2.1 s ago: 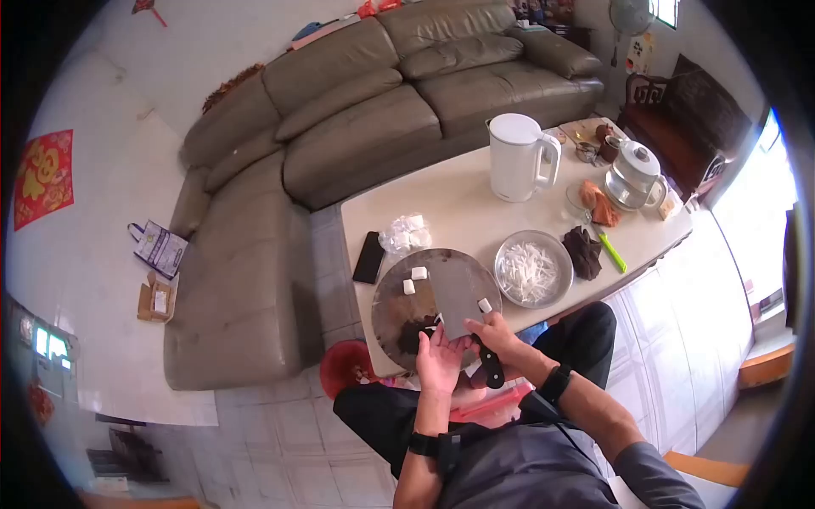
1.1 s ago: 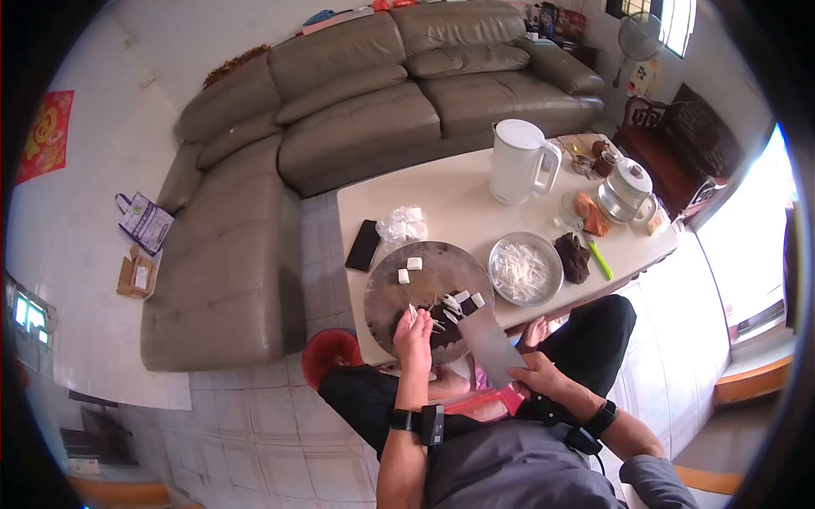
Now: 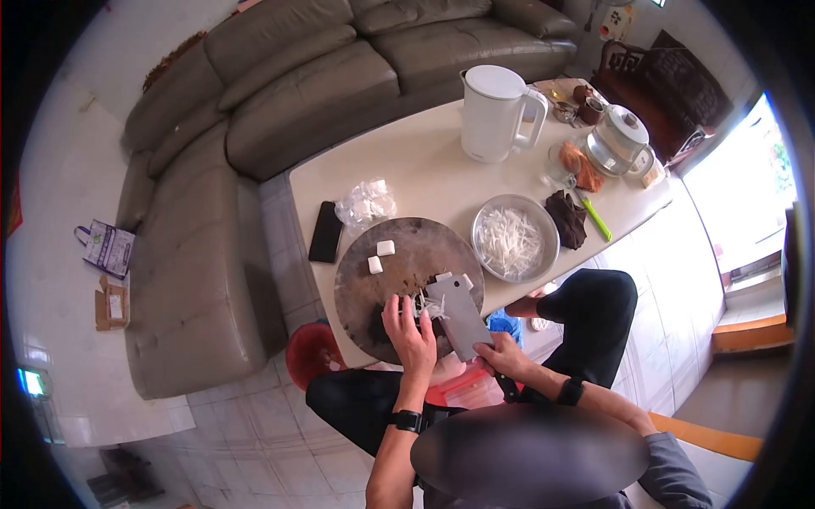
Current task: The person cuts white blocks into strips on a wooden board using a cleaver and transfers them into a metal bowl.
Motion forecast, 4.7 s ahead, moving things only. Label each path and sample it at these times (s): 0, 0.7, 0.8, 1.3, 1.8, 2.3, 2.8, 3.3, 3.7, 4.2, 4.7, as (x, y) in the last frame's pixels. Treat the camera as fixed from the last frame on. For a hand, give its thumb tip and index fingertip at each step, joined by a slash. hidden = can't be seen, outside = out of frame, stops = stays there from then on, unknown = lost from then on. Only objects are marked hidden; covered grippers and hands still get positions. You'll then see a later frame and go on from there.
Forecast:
steel cleaver with black handle: (463, 322) (447, 328) (472, 311) (542, 270) (568, 253) (573, 252) (557, 256) (541, 256) (525, 262) (461, 302) (424, 331)
bunch of thin white strips: (428, 307) (487, 254) (495, 247) (532, 212) hidden hidden hidden hidden hidden hidden hidden
thin white slice: (444, 276) (444, 276) (444, 276) (444, 276) (444, 276) (444, 276) (444, 276) (444, 276) (448, 285) (416, 325) (415, 323)
left hand: (427, 312)/(409, 299) (424, 307)/(415, 287) (450, 288)/(444, 265) (525, 224)/(525, 203) (515, 252)/(513, 236) (512, 252)/(515, 241) (510, 239)/(512, 226) (442, 284)/(437, 267) (443, 285)/(442, 277) (407, 325)/(407, 316) (421, 341)/(421, 331)
right hand: (476, 347)/(481, 361) (459, 355)/(464, 360) (478, 342)/(483, 353) (549, 304)/(544, 311) (569, 281)/(565, 290) (573, 277)/(567, 284) (557, 282)/(552, 288) (541, 285)/(536, 290) (526, 294)/(522, 298) (492, 334)/(494, 327) (478, 340)/(472, 331)

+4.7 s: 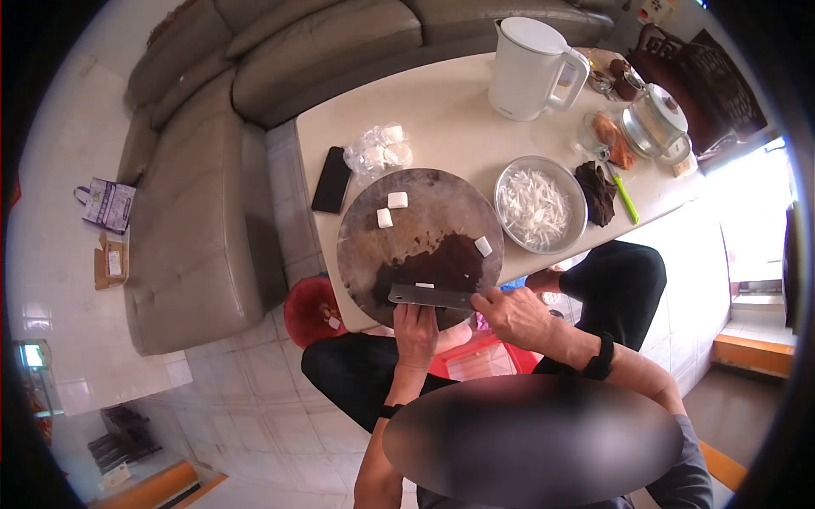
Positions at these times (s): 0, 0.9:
steel cleaver with black handle: (434, 298) (395, 293)
right hand: (493, 314)/(487, 303) (451, 304)/(450, 296)

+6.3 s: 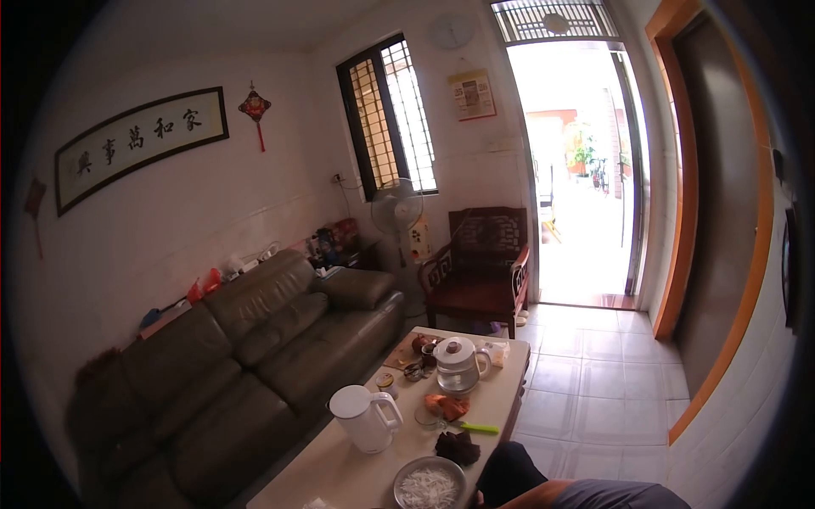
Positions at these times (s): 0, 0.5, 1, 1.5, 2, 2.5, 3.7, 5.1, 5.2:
steel cleaver with black handle: hidden hidden hidden outside outside outside (450, 507) outside outside

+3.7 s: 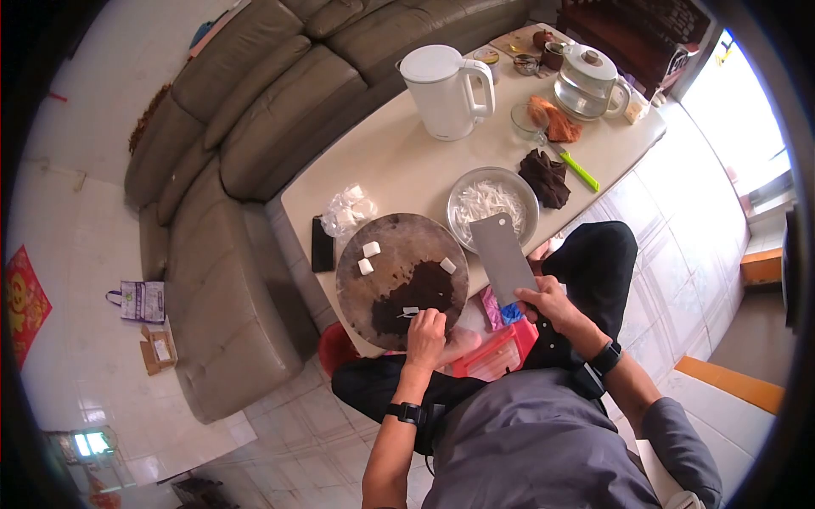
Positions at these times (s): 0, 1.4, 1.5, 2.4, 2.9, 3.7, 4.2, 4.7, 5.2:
steel cleaver with black handle: (504, 261) (491, 276) (473, 285) (434, 297) (413, 290) (426, 296) (427, 296) (425, 296) (420, 296)
thin white slice: (448, 265) (438, 290) (436, 295) hidden hidden hidden hidden hidden hidden
left hand: (441, 324)/(443, 319) (443, 296)/(439, 289) (443, 302)/(439, 296) (440, 308)/(438, 296) (443, 307)/(438, 295) (441, 306)/(437, 299) stops
right hand: (518, 292)/(517, 302) (509, 305)/(512, 313) (500, 310)/(505, 311) (478, 320)/(477, 312) (458, 311)/(455, 303) (468, 317)/(466, 308) (472, 318)/(469, 309) (471, 316)/(467, 309) (463, 315)/(461, 307)

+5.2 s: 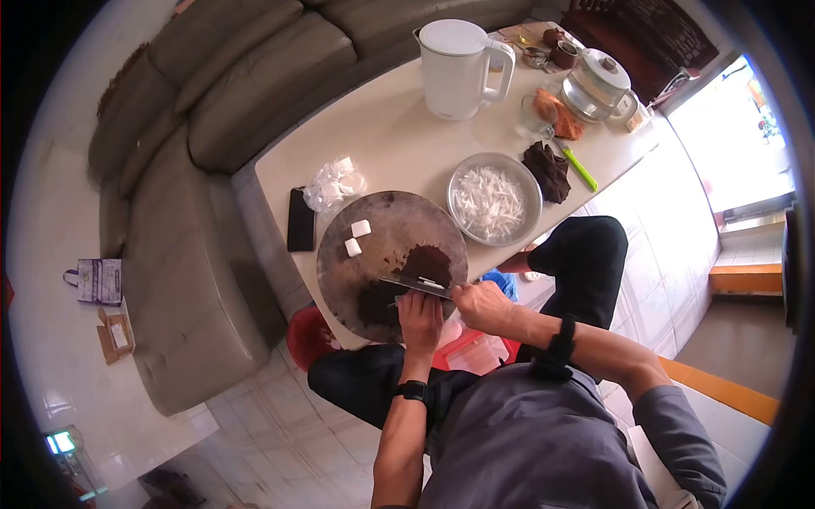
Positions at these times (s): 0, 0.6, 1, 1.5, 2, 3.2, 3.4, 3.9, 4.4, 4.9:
steel cleaver with black handle: (418, 284) (421, 287) (421, 283) (418, 281) (425, 263) (446, 287) (428, 300) (411, 301) (512, 215) (537, 220)
small bunch of thin white strips: hidden (430, 282) (430, 282) (430, 282) (430, 282) (398, 303) (401, 302) (399, 297) (496, 208) (490, 191)
left hand: (436, 300)/(433, 293) (437, 299)/(433, 295) (436, 299)/(432, 294) (436, 299)/(433, 293) (420, 296)/(416, 290) (387, 319)/(371, 306) (404, 310)/(370, 305) (418, 301)/(379, 295) (543, 252)/(528, 213) (533, 220)/(498, 193)
right hand: (464, 306)/(462, 298) (469, 308)/(466, 302) (464, 301)/(463, 295) (464, 299)/(460, 293) (454, 288)/(465, 285) (468, 315)/(475, 323) (447, 325)/(458, 332) (436, 335)/(448, 346) (520, 259)/(519, 273) (546, 256)/(543, 267)

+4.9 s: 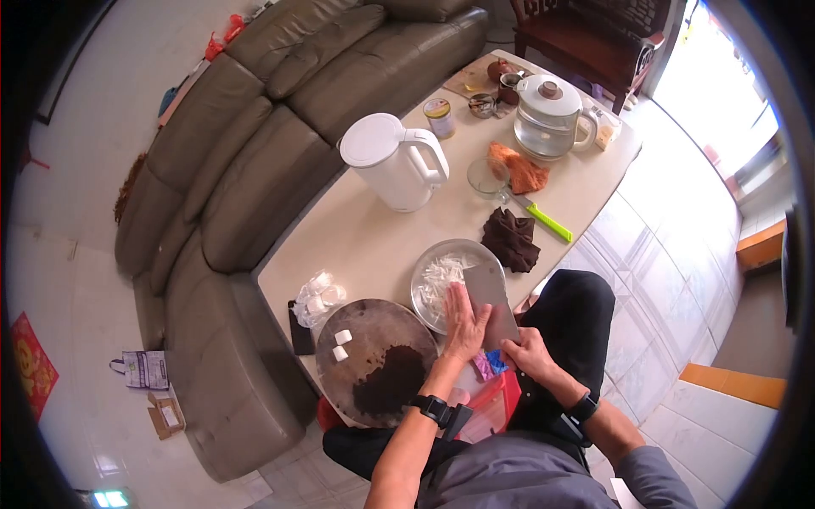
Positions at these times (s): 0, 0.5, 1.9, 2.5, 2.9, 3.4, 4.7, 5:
steel cleaver with black handle: (492, 308) (495, 314) (407, 376) (396, 385) (396, 383) (386, 376) (397, 380) (385, 372)
white block: (343, 336) (343, 336) hidden (398, 377) stops
left hand: (490, 307)/(456, 283) (443, 313)/(441, 303) (387, 396)/(376, 387) (403, 388)/(398, 383) stops
right hand: (504, 343)/(504, 353) (506, 349)/(508, 363) (440, 399)/(448, 393) (442, 400)/(438, 394) (444, 400)/(441, 393) (430, 393)/(428, 387) (444, 397)/(441, 391) (427, 389)/(427, 384)

